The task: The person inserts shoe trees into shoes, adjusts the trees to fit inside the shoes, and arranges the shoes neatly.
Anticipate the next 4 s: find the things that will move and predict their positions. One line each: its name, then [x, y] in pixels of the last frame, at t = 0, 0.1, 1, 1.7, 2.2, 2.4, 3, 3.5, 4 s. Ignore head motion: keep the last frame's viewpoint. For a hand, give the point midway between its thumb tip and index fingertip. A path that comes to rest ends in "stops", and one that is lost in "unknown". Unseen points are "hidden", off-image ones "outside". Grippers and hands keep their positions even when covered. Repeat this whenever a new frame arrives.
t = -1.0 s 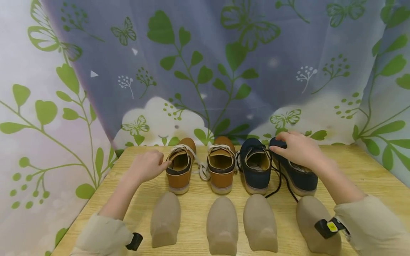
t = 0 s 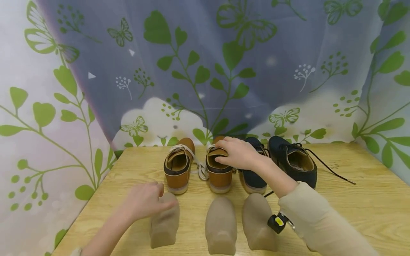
beige shoe tree: [165, 221] [165, 221] [166, 219] [167, 220] [168, 219] [169, 217] [171, 213] [171, 208] [151, 180]
left hand: [170, 198] [171, 200] [174, 213] [172, 218] [169, 215] [167, 211] [168, 207] [170, 199] [149, 173]
right hand: [214, 153] [212, 154] [191, 166] [187, 173] [183, 175] stops

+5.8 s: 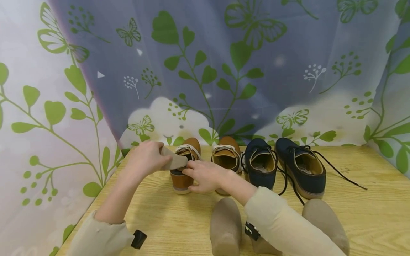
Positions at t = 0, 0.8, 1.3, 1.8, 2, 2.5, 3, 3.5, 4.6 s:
beige shoe tree: [172, 160] [176, 157] [176, 159] [178, 159] [179, 160] [181, 160] stops
left hand: [169, 152] [170, 155] [175, 153] [177, 155] [178, 155] [179, 154] [181, 154] [183, 155] [184, 155]

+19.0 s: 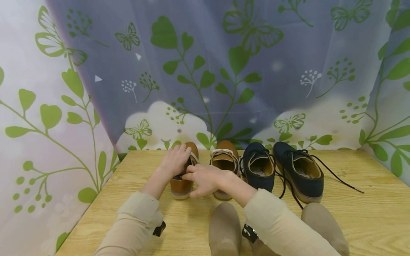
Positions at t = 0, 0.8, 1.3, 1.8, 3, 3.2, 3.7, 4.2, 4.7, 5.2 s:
left hand: [188, 157] [188, 156] [191, 156] [198, 163] [218, 176] [219, 176] [219, 177] [218, 177] stops
right hand: [187, 183] [189, 185] [197, 184] [210, 179] [226, 225] [225, 237] [218, 236] [215, 235] [218, 238] [213, 229]

